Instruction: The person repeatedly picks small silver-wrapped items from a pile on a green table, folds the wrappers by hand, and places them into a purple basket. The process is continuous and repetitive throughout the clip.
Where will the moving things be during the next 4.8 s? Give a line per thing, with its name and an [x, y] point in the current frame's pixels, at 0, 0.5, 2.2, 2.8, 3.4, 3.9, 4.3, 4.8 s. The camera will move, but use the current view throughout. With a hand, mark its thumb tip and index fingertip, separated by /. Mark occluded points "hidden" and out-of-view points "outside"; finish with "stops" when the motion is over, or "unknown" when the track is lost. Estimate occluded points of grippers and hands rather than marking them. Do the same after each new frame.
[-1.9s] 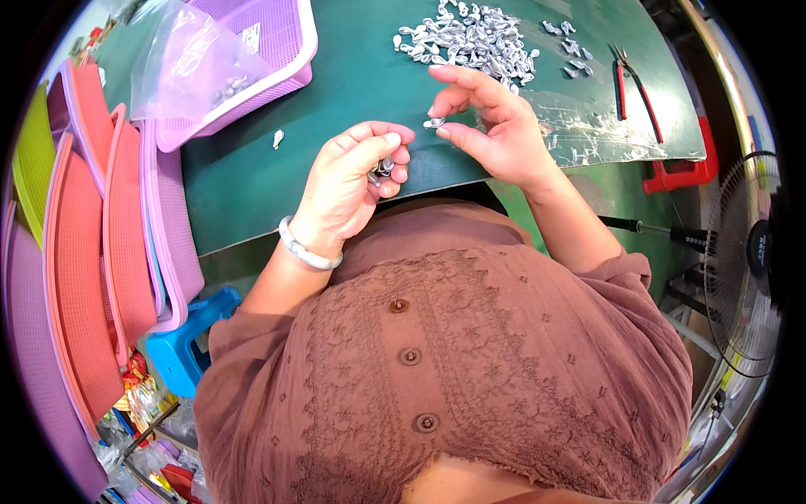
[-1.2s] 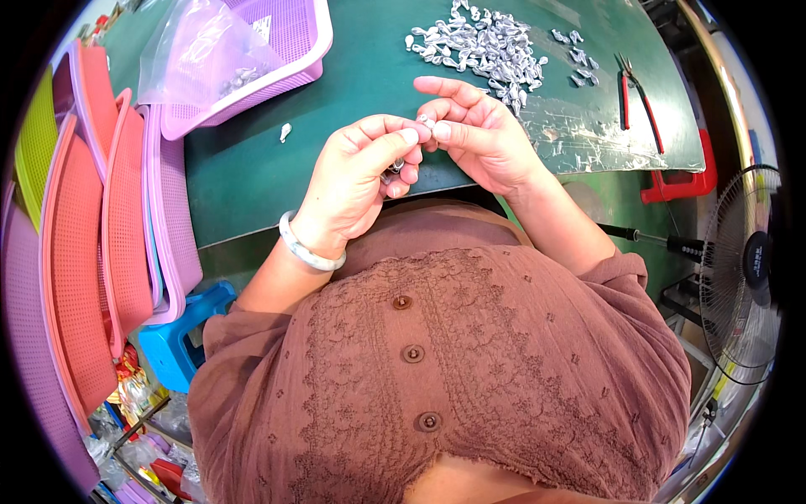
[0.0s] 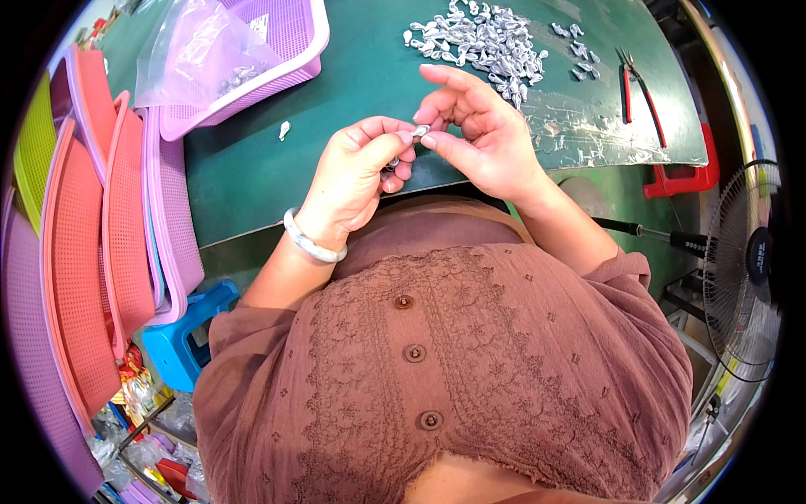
small silver piece: [421, 130] [413, 139] [419, 125] [422, 124] [424, 129] [419, 127] [418, 129] [402, 143]
right hand: [428, 136]/[425, 72] [423, 149]/[417, 79] [426, 132]/[417, 76] [429, 130]/[419, 75] [432, 134]/[412, 81] [428, 136]/[426, 75] [429, 136]/[426, 73] [430, 146]/[416, 89]

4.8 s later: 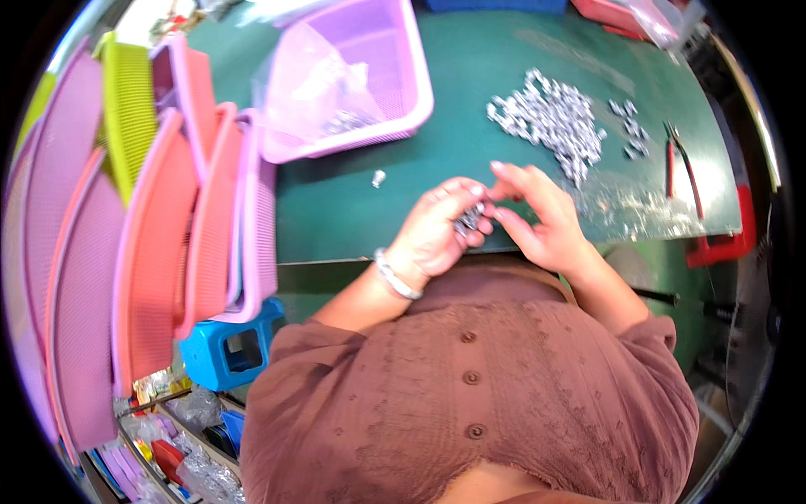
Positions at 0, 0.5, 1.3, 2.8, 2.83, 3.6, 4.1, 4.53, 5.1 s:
handful of small silver pieces: [469, 220] [287, 93] hidden hidden hidden hidden hidden hidden hidden
large pile of silver pieces: [552, 120] [552, 120] [552, 120] [531, 159] [526, 159] [526, 151] stops
small silver piece: hidden hidden hidden hidden hidden [469, 189] [491, 185] stops
left hand: [475, 188]/[484, 194] [285, 56]/[295, 51] [337, 16]/[334, 6] [488, 129]/[490, 118] [480, 127]/[484, 116] [459, 196]/[452, 194] [475, 195]/[478, 193] [480, 193]/[485, 192] [477, 187]/[482, 192]
right hand: [503, 213]/[500, 165] [517, 202]/[512, 173] [507, 210]/[504, 186] [525, 156]/[511, 116] [525, 155]/[511, 116] [487, 195]/[470, 167] [497, 192]/[490, 152] stops

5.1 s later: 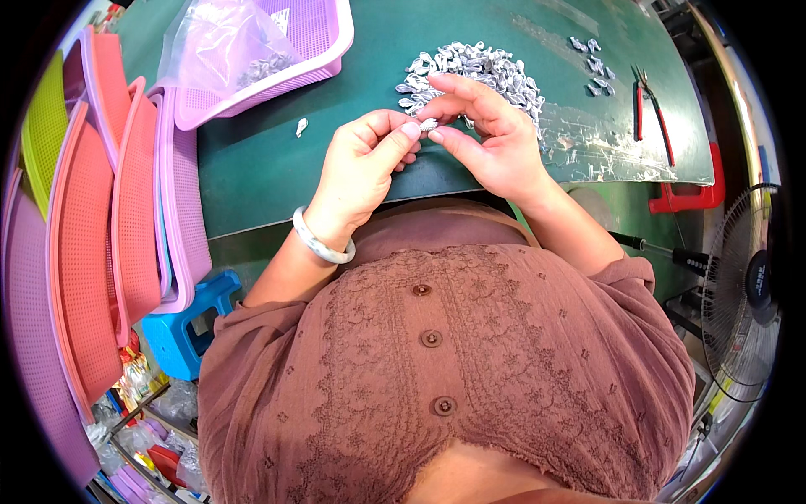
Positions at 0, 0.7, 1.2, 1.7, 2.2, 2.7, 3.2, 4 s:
small silver piece: [428, 125] [430, 134] [576, 44] hidden hidden hidden hidden hidden
small silver piece: hidden hidden hidden hidden [440, 95] [423, 116] [421, 122] [419, 130]
right hand: [435, 132]/[433, 80] [442, 138]/[440, 87] [585, 45]/[582, 35] [462, 99]/[442, 73] [451, 91]/[436, 62] unknown

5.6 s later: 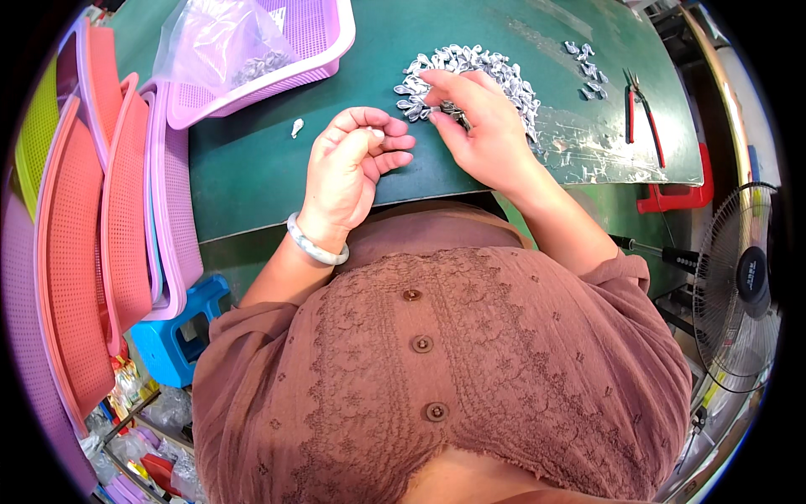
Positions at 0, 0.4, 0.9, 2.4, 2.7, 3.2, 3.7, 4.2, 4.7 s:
small silver piece: hidden hidden hidden hidden hidden [415, 117] [408, 140] [410, 127] [415, 129]
small bunch of silver pieces: hidden hidden hidden hidden hidden [371, 149] [386, 162] [373, 141] [373, 145]
left hand: [375, 126]/[387, 116] [386, 124]/[396, 119] [399, 128]/[408, 129] [398, 131]/[409, 120] [394, 131]/[404, 116] [367, 122]/[382, 118] [394, 127]/[409, 124] [412, 133]/[409, 123] [422, 140]/[413, 125]
right hand: [441, 113]/[427, 77] [422, 118]/[413, 75] [432, 125]/[423, 74] [425, 137]/[425, 77] [430, 136]/[425, 75] [426, 123]/[405, 92] [425, 138]/[401, 96] [424, 140]/[418, 88] [427, 138]/[418, 85]

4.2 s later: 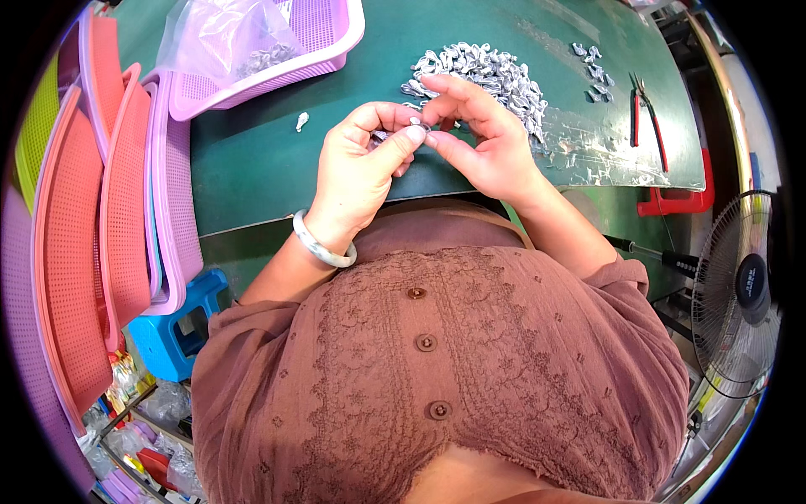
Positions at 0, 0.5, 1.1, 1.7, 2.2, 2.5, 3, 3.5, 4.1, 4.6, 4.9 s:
small silver piece: [417, 123] [422, 126] [427, 127] [420, 128] [389, 144] hidden hidden hidden hidden hidden hidden
small silver piece: [411, 106] [411, 106] [411, 106] [411, 106] [411, 106] [407, 112] [408, 117] [415, 119] stops
small bunch of silver pieces: [379, 137] [379, 142] [373, 140] [378, 142] [381, 144] [376, 146] [388, 154] [399, 158] stops
left hand: [419, 130]/[416, 119] [429, 137]/[420, 122] [412, 124]/[416, 123] [407, 128]/[420, 122] [372, 111]/[396, 112] [373, 114]/[394, 116] [394, 116]/[410, 120] [403, 121]/[419, 119] [404, 119]/[413, 126] [402, 120]/[416, 129] [398, 116]/[418, 134]
right hand: [431, 137]/[427, 85] [434, 136]/[426, 82] [436, 134]/[436, 73] [433, 134]/[436, 74] [441, 116]/[422, 75] [420, 110]/[396, 80] [421, 114]/[411, 63] [426, 124]/[424, 73] [434, 123]/[416, 80] [433, 125]/[433, 68] [432, 125]/[431, 66]

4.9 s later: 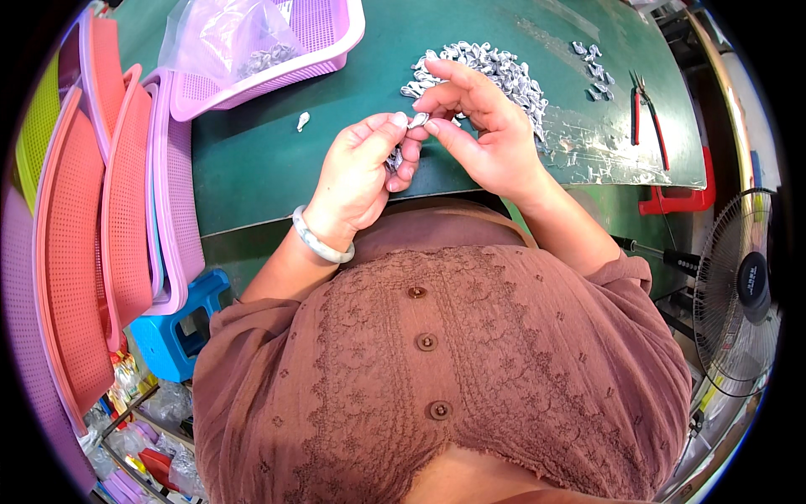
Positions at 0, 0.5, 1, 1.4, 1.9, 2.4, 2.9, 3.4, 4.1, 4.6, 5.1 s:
small silver piece: hidden hidden [406, 97] [409, 102] [414, 108] [420, 118] [421, 119] [421, 119] [423, 122] [408, 119] hidden
small bunch of silver pieces: [394, 159] [394, 156] [376, 143] [363, 147] [382, 156] [387, 164] [372, 140] [375, 139] [375, 138] [387, 152] [375, 142]
left hand: [399, 115]/[419, 133] [393, 114]/[414, 128] [364, 109]/[386, 118] [360, 111]/[378, 115] [385, 120]/[405, 124] [401, 121]/[415, 125] [410, 128]/[417, 122] [415, 128]/[415, 114] [414, 122]/[414, 116] [393, 113]/[408, 121] [371, 112]/[390, 115]
right hand: [433, 124]/[431, 65] [436, 127]/[427, 72] [424, 108]/[401, 82] [419, 111]/[384, 97] [425, 109]/[411, 64] [434, 120]/[423, 70] [435, 123]/[426, 75] [432, 124]/[427, 74] [432, 128]/[426, 77] [441, 122]/[429, 77] [422, 104]/[402, 74]

